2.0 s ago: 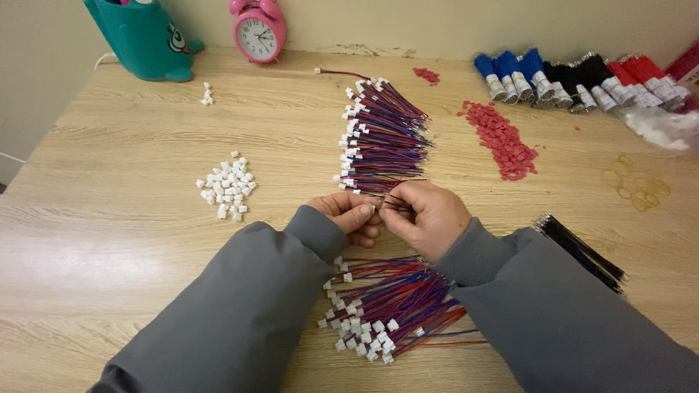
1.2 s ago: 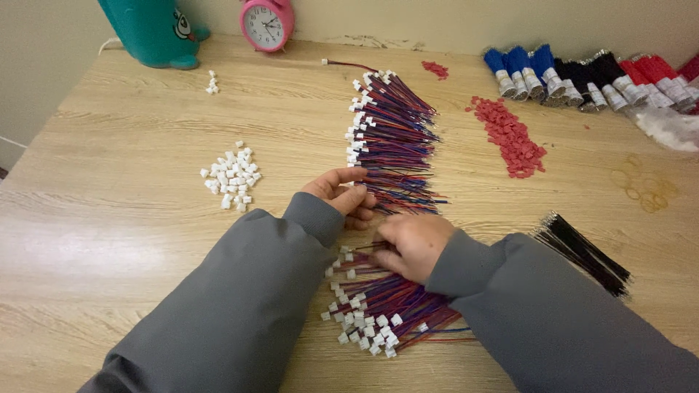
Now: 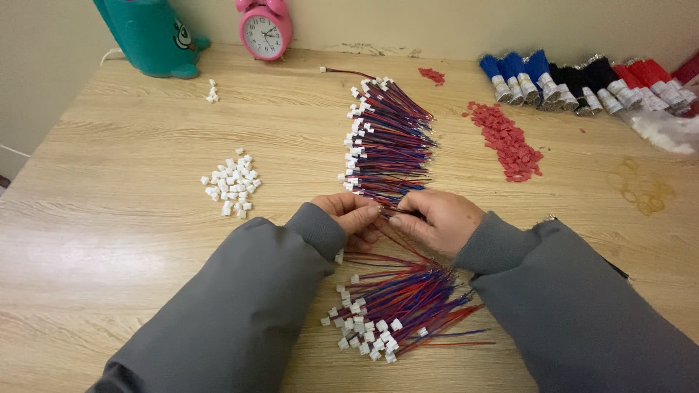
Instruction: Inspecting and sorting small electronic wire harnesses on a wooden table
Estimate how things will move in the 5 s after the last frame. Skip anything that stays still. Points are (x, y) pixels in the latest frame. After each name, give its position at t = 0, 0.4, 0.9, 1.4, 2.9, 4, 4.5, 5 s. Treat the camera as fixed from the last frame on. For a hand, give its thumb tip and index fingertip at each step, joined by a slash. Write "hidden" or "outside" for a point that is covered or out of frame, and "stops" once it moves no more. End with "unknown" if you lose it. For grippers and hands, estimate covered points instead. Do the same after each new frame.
red and blue wire harness with white connector: (402, 236) (403, 227) (403, 227) (402, 224) (388, 212) (384, 189) (389, 187) (392, 185)
left hand: (377, 211)/(380, 211) (374, 212)/(378, 204) (373, 211)/(377, 206) (370, 206)/(376, 198) (373, 207)/(378, 200) (363, 193)/(369, 189) (365, 193)/(370, 192) (372, 197)/(376, 195)
right hand: (393, 220)/(403, 217) (393, 211)/(395, 212) (393, 207)/(392, 203) (398, 203)/(397, 204) (389, 210)/(393, 208) (391, 205)/(393, 205) (392, 203)/(394, 206) (387, 206)/(390, 211)

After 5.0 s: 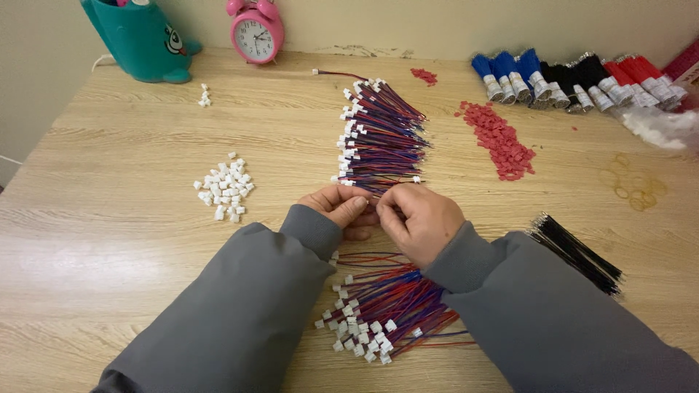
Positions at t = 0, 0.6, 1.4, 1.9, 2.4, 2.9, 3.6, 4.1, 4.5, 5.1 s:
red and blue wire harness with white connector: (384, 187) (388, 190) (395, 219) hidden hidden hidden hidden hidden hidden hidden
bunch of black wires: (576, 252) hidden hidden hidden (570, 251) (568, 251) (645, 196) (392, 196) (386, 205) (390, 204)
red and blue wire harness with white connector: hidden hidden hidden (376, 256) (376, 256) (376, 256) (380, 251) (385, 245) (385, 245) (389, 254)
left hand: (365, 199)/(370, 197) (357, 197)/(358, 185) (359, 206)/(369, 192) (355, 267)/(346, 242) (338, 264)/(337, 244) (341, 265)/(340, 244) (347, 254)/(344, 229) (352, 236)/(354, 220) (353, 234)/(354, 223) (353, 244)/(353, 239)
right hand: (380, 207)/(384, 212) (412, 200)/(419, 196) (384, 205)/(392, 197) (387, 172)/(388, 165) (554, 242)/(578, 211) (547, 238)/(564, 238) (622, 186)/(616, 183) (383, 197)/(381, 189) (376, 203)/(375, 209) (377, 206)/(375, 211)

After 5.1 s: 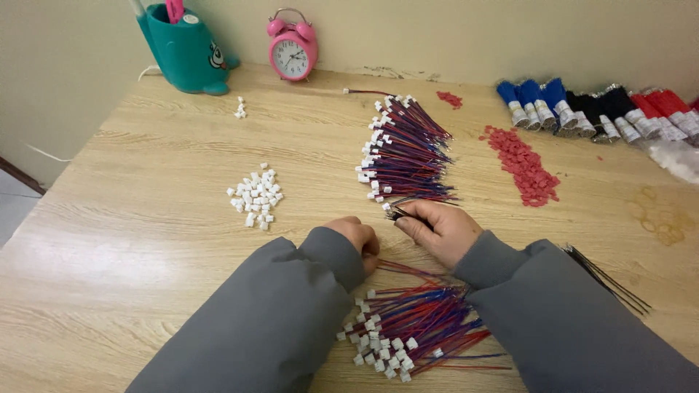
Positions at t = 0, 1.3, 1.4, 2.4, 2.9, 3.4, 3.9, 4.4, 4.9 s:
bunch of black wires: (417, 221) (424, 215) (423, 215) (422, 215) (435, 191) (418, 214) (417, 223) (422, 216) (419, 217)
red and blue wire harness with white connector: (411, 270) (414, 237) (417, 235) (421, 232) (420, 238) stops
red and blue wire harness with white connector: hidden (399, 263) (399, 263) (399, 263) (399, 263) (404, 248) (413, 242) (415, 238) (409, 234)
left hand: (373, 256)/(374, 252) (380, 221)/(383, 215) (377, 221)/(380, 210) (381, 218)/(379, 209) (362, 231)/(362, 209) (362, 234)/(366, 226) (382, 226)/(382, 222) (378, 221)/(381, 219) (375, 217)/(382, 216)
right hand: (401, 221)/(398, 226) (402, 219)/(400, 216) (402, 220)/(401, 217) (399, 211)/(400, 216) (426, 193)/(418, 200) (404, 221)/(401, 223) (398, 225)/(395, 223) (399, 222)/(398, 216) (401, 223)/(400, 217)

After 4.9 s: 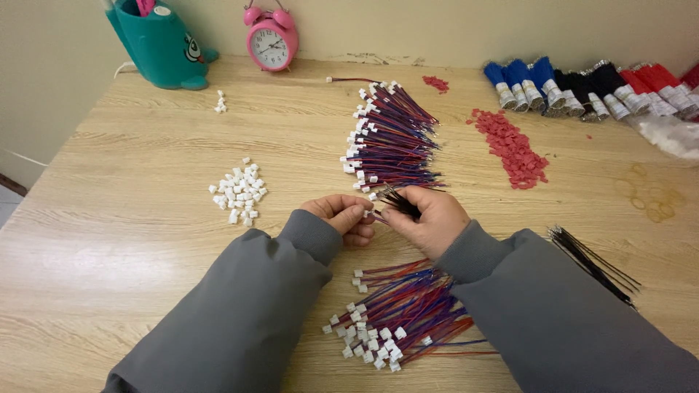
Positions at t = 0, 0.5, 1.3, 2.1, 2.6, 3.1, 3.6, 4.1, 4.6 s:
bunch of black wires: (405, 205) (404, 208) (447, 166) (405, 245) (411, 229) (411, 216) (416, 208) stops
red and blue wire harness with white connector: (391, 223) (390, 222) (397, 212) (393, 200) stops
red and blue wire harness with white connector: hidden hidden (395, 262) (392, 260) (395, 243) (401, 237) (397, 228) stops
left hand: (361, 207)/(369, 206) (362, 205)/(369, 207) (364, 201)/(365, 197) (359, 217)/(361, 202) (376, 236)/(378, 230) (376, 225)/(375, 219) (372, 215)/(377, 213) stops
right hand: (387, 212)/(385, 206) (386, 215)/(384, 208) (426, 162)/(422, 166) (393, 265)/(398, 245) (398, 242)/(407, 235) (398, 225)/(397, 227) (394, 217)/(394, 209) stops

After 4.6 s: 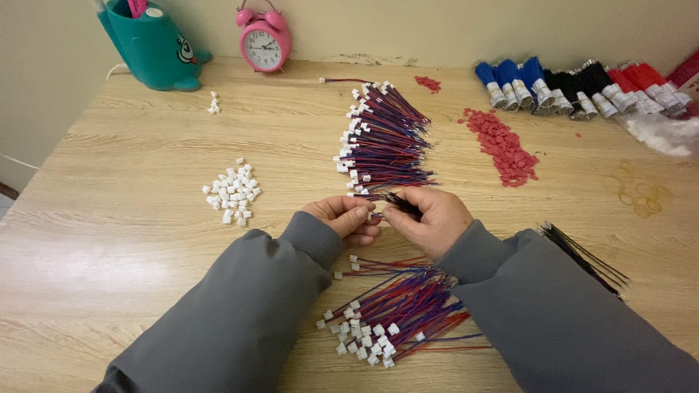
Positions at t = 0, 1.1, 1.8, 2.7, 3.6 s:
bunch of black wires: (407, 207) (411, 190) (402, 214) (401, 211) (404, 204)
red and blue wire harness with white connector: (391, 222) (382, 206) (382, 206) hidden hidden
red and blue wire harness with white connector: (392, 262) (392, 262) (389, 251) (390, 229) (388, 214)
left hand: (366, 210)/(371, 208) (354, 263)/(361, 250) (358, 252)/(356, 240) (365, 221)/(367, 218) (360, 214)/(366, 204)
right hand: (385, 211)/(386, 208) (396, 193)/(396, 198) (386, 219)/(389, 229) (382, 214)/(381, 220) (386, 213)/(386, 207)

